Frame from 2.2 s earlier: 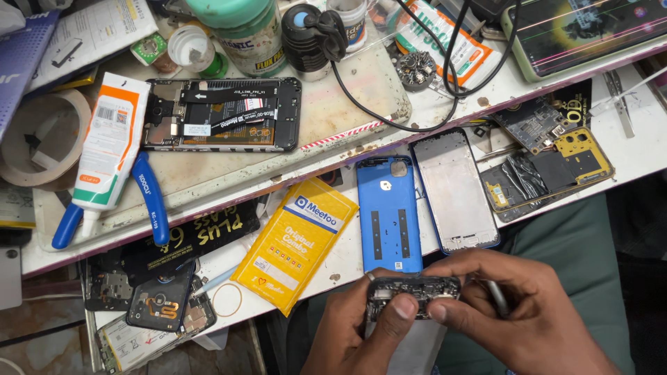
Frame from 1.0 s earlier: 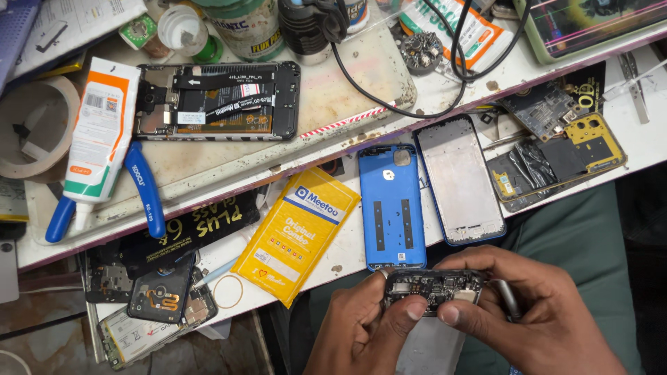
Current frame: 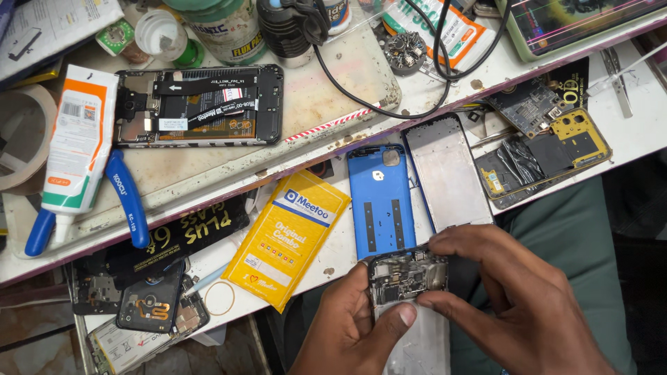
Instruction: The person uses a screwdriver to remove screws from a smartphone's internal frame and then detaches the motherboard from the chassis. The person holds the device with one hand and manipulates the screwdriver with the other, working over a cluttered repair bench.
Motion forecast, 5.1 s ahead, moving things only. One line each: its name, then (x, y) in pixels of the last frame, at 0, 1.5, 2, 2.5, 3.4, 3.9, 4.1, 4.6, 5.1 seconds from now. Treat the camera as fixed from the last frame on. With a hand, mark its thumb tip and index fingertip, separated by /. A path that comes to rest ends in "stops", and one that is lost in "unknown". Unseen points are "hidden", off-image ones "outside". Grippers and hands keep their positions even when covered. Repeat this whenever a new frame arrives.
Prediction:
smartphone chassis with motherboard: (415, 321) (415, 329) (398, 318) (341, 299) (342, 294) (344, 297) (344, 297) (345, 297) (349, 299)
silver precision screwdriver with red cap: hidden (496, 276) (502, 262) (489, 220) (467, 219) (448, 235) (448, 236) (447, 236) (443, 242)
left hand: (412, 307)/(414, 261) (395, 298)/(408, 260) (384, 280)/(388, 252) (328, 244)/(335, 222) (337, 243)/(341, 226) (339, 245)/(343, 227) (339, 245)/(346, 228) (340, 245)/(345, 228) (347, 247)/(349, 220)
right hand: (431, 302)/(436, 246) (451, 287)/(449, 270) (462, 264)/(463, 249) (490, 209)/(498, 199) (465, 217)/(483, 204) (450, 232)/(463, 217) (450, 232)/(464, 217) (449, 233)/(464, 217) (442, 233)/(455, 223)

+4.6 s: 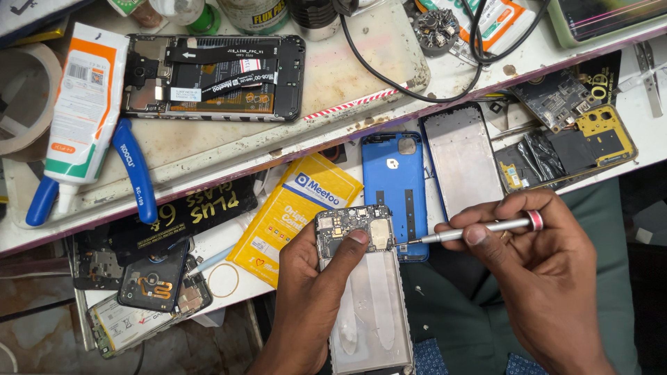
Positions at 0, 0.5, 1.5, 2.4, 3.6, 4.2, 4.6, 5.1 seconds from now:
smartphone chassis with motherboard: (365, 290) (370, 292) (380, 292) (391, 294) (388, 296) (387, 297) (394, 302) (400, 306)
silver precision screwdriver with red cap: (476, 231) (472, 238) (479, 237) (497, 268) (485, 289) (443, 278) (445, 282) (461, 279)
left hand: (363, 235)/(366, 216) (371, 237)/(372, 209) (384, 259)/(378, 214) (390, 267)/(389, 229) (390, 268)/(388, 232) (389, 267)/(390, 232) (394, 273)/(396, 240) (400, 275)/(404, 244)
right hand: (478, 228)/(496, 212) (472, 228)/(486, 218) (477, 227)/(493, 216) (482, 256)/(522, 247) (467, 277)/(504, 260) (444, 301)/(460, 269) (431, 306)/(450, 265) (444, 305)/(461, 262)

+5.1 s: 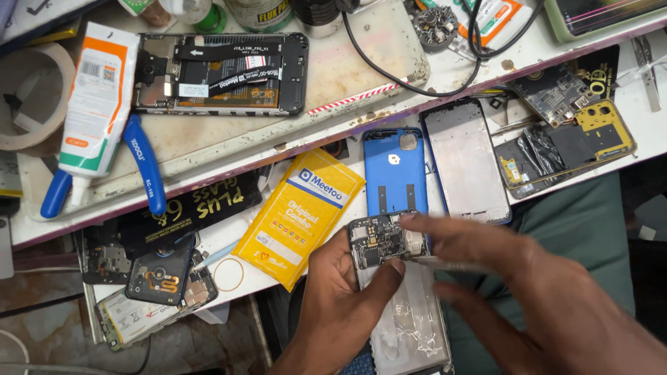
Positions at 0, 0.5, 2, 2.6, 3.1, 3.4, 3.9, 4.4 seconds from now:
smartphone chassis with motherboard: (399, 296) (394, 288) (395, 287) (394, 286) (383, 293) (378, 291) (386, 291) (385, 291)
silver precision screwdriver with red cap: (459, 267) (509, 245) (514, 243) (516, 244) (514, 259) (538, 287) (524, 298) (511, 296)
left hand: (399, 266)/(403, 235) (389, 258)/(388, 216) (389, 255)/(387, 219) (389, 255)/(386, 211) (403, 261)/(385, 216) (400, 258)/(386, 224) (404, 256)/(388, 219) (406, 256)/(389, 223)
right hand: (442, 293)/(458, 250) (490, 248)/(529, 223) (510, 244)/(554, 217) (514, 245)/(555, 217) (508, 262)/(555, 231) (514, 277)/(550, 255) (498, 291)/(534, 265) (490, 291)/(525, 261)

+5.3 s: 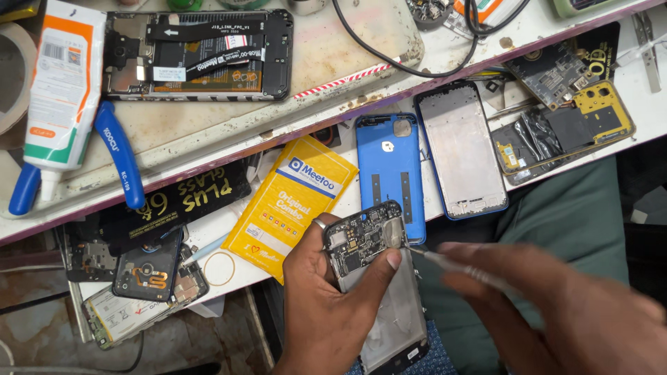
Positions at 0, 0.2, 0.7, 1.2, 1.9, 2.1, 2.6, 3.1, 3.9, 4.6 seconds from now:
smartphone chassis with motherboard: (377, 285) (379, 285) (371, 283) (374, 283) (355, 275) (354, 274) (361, 276) (374, 278) stops
silver precision screwdriver with red cap: (482, 275) (447, 260) (479, 250) (486, 256) (466, 200) (470, 205) (496, 205) (502, 201) (504, 212) (517, 213)
left hand: (395, 253)/(377, 225) (392, 251)/(372, 217) (385, 247)/(363, 207) (388, 248)/(369, 209) (368, 230)/(353, 204) (369, 230)/(354, 205) (381, 237)/(368, 208) (397, 252)/(390, 226) (404, 245)/(394, 237) (406, 247)/(392, 250)
right hand: (457, 288)/(468, 245) (446, 293)/(466, 246) (462, 263)/(494, 235) (434, 258)/(477, 228) (452, 203)/(473, 193) (452, 206)/(471, 195) (487, 203)/(520, 179) (501, 191)/(528, 167) (504, 202)/(533, 169) (513, 204)/(552, 163)

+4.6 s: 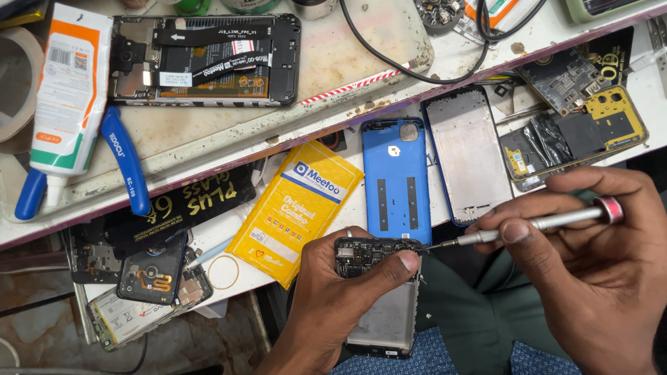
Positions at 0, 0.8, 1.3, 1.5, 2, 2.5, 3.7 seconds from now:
smartphone chassis with motherboard: (379, 297) (381, 297) (382, 296) (382, 297) (381, 305) (379, 306) (375, 309)
silver precision screwdriver with red cap: (523, 228) (518, 229) (523, 231) (522, 231) (544, 267) (513, 280) (472, 296)
right hand: (519, 219)/(560, 179) (515, 219)/(553, 182) (520, 221)/(564, 181) (518, 221)/(561, 183) (520, 248)/(584, 216) (486, 266)/(524, 248) (453, 298)/(494, 277)

